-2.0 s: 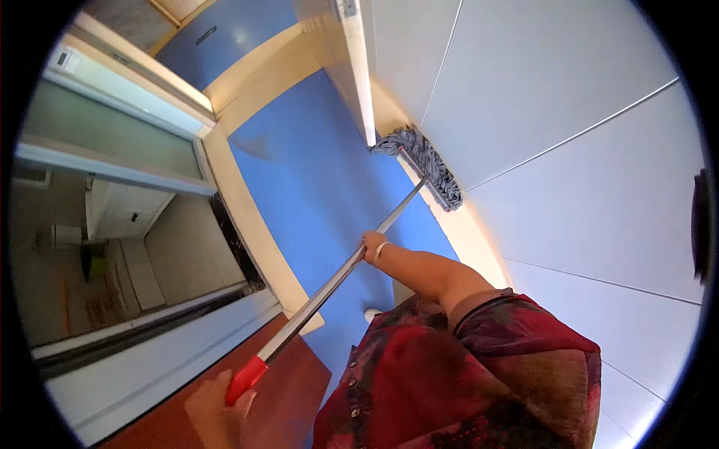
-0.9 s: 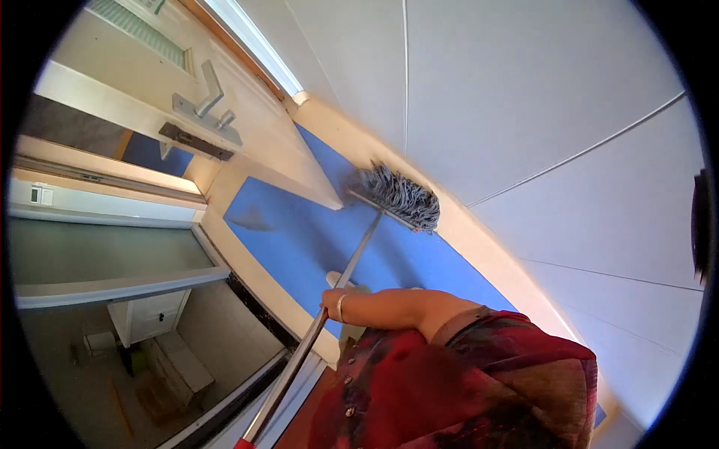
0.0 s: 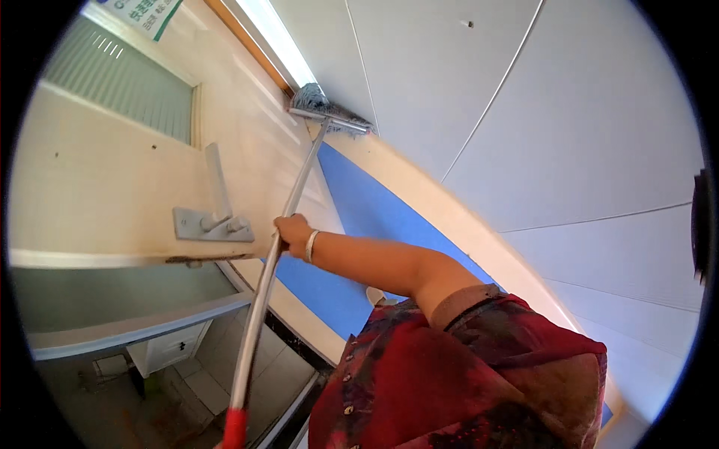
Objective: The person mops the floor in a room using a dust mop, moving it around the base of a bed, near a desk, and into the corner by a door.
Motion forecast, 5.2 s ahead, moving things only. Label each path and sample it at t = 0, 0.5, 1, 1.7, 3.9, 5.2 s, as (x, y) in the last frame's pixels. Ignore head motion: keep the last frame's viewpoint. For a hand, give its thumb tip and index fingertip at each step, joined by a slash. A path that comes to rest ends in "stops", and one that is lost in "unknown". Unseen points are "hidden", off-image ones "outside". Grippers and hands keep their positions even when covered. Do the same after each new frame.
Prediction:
gray dust mop with metal pole and red grip: (292, 204) (324, 226) (355, 253) (413, 234) (490, 412) (454, 434)
cream door with lever handle and glass pane: (174, 157) outside stops
left hand: outside/(225, 442) (210, 395)/(204, 386) (112, 357)/(108, 339) (241, 283)/(234, 270) outside (501, 424)/(499, 423)
right hand: (279, 223)/(280, 225) (303, 239)/(305, 242) (329, 269)/(332, 273) (372, 260)/(374, 260) (472, 401)/(471, 404) (447, 419)/(447, 419)

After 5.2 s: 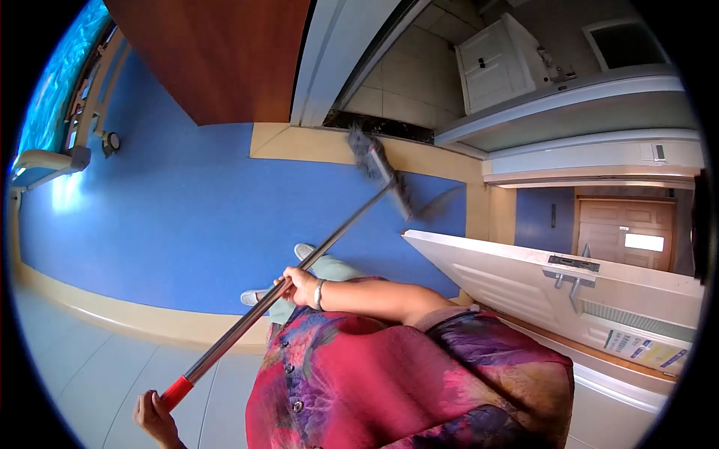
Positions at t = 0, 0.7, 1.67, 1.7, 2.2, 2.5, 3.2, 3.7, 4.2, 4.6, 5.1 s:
gray dust mop with metal pole and red grip: (315, 256) (197, 335) outside outside outside (102, 379) hidden hidden hidden hidden hidden
left hand: (153, 394)/(156, 397) (146, 436)/(147, 439) unknown
right hand: (283, 274)/(283, 275) (225, 304)/(228, 306) (173, 438)/(175, 437) (174, 443)/(177, 443) (183, 438)/(187, 436) (125, 342)/(129, 346) unknown

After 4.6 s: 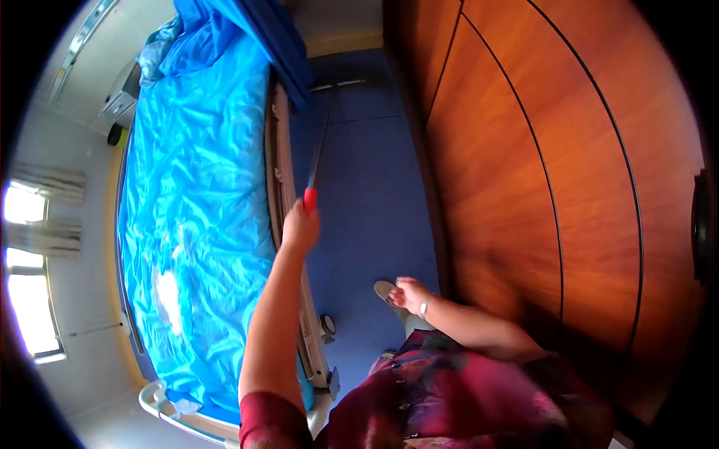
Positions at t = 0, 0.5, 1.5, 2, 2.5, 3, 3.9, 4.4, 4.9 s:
gray dust mop with metal pole and red grip: (320, 146) (364, 232) outside outside outside outside outside outside outside
left hand: (313, 211)/(306, 209) (358, 315)/(349, 308) outside outside unknown
right hand: (397, 283)/(395, 280) (406, 325)/(404, 323) outside outside outside outside outside outside outside

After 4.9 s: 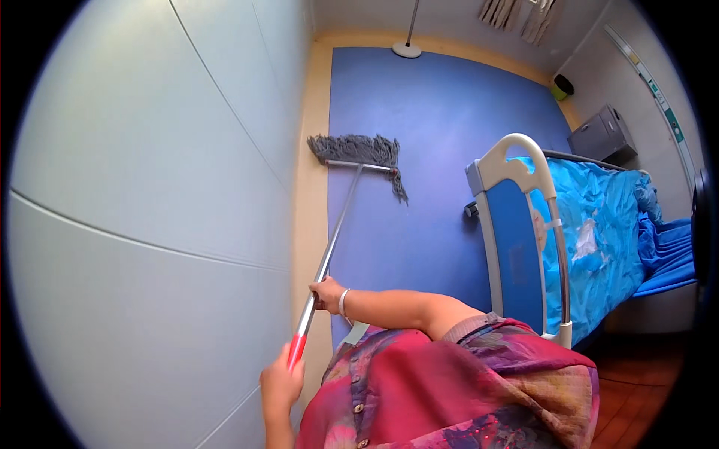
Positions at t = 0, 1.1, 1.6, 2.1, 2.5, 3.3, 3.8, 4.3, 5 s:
gray dust mop with metal pole and red grip: (328, 256) (407, 170) (415, 168) (427, 188) (353, 280) (268, 295) (274, 266) (304, 226) (387, 237)
left hand: (301, 362)/(291, 346) (439, 286)/(414, 269) (402, 241)/(391, 228) (390, 268)/(385, 254) (362, 428)/(345, 417) (307, 384)/(289, 376) (308, 394)/(289, 381) (318, 411)/(293, 402) (316, 331)/(309, 315)
right hand: (309, 285)/(315, 281) (380, 212)/(379, 213) (396, 185)/(395, 188) (409, 193)/(408, 194) (338, 305)/(338, 305) (311, 322)/(312, 322) (297, 283)/(298, 292) (287, 245)/(290, 246) (390, 224)/(390, 226)

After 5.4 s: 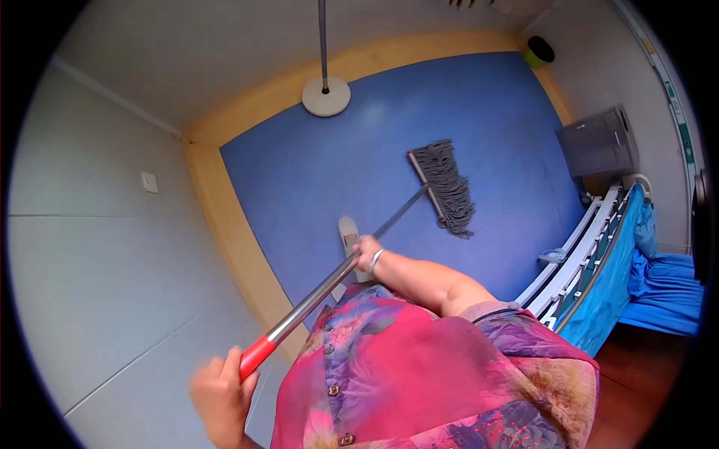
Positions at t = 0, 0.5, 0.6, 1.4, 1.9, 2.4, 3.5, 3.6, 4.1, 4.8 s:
gray dust mop with metal pole and red grip: (371, 239) (342, 128) (355, 109) (421, 78) (383, 84) (410, 73) (471, 9) outside outside outside
left hand: (256, 383)/(241, 364) (222, 398)/(183, 366) (241, 340)/(195, 302) (322, 114)/(314, 81) (251, 119)/(239, 92) (320, 116)/(311, 85) outside outside outside unknown
right hand: (355, 240)/(356, 241) (307, 168)/(306, 170) (311, 152)/(312, 154) (393, 108)/(394, 107) (332, 126)/(332, 127) (374, 102)/(374, 105) (436, 34)/(429, 36) (452, 36)/(447, 38) (477, 69)/(475, 70) outside/(444, 2)

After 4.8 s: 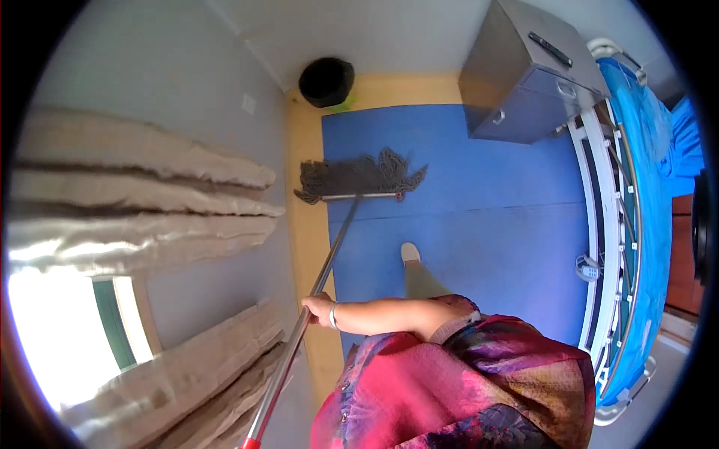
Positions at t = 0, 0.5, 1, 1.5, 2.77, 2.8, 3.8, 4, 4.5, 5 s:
gray dust mop with metal pole and red grip: (322, 280) (376, 175) (390, 195) (376, 315) (555, 214) (556, 215) (426, 349) (440, 348) (540, 343) (552, 350)
left hand: outside (319, 297)/(312, 271) (348, 322)/(340, 298) outside (520, 265)/(528, 247) (518, 268)/(525, 249) outside outside (478, 439)/(493, 428) (506, 405)/(521, 393)
right hand: (303, 302)/(306, 304) (355, 191)/(358, 193) (368, 210)/(373, 209) (344, 324)/(347, 326) (527, 214)/(525, 215) (526, 215)/(524, 216) (377, 347)/(379, 347) (388, 343)/(392, 344) (510, 317)/(506, 319) (534, 327)/(532, 326)

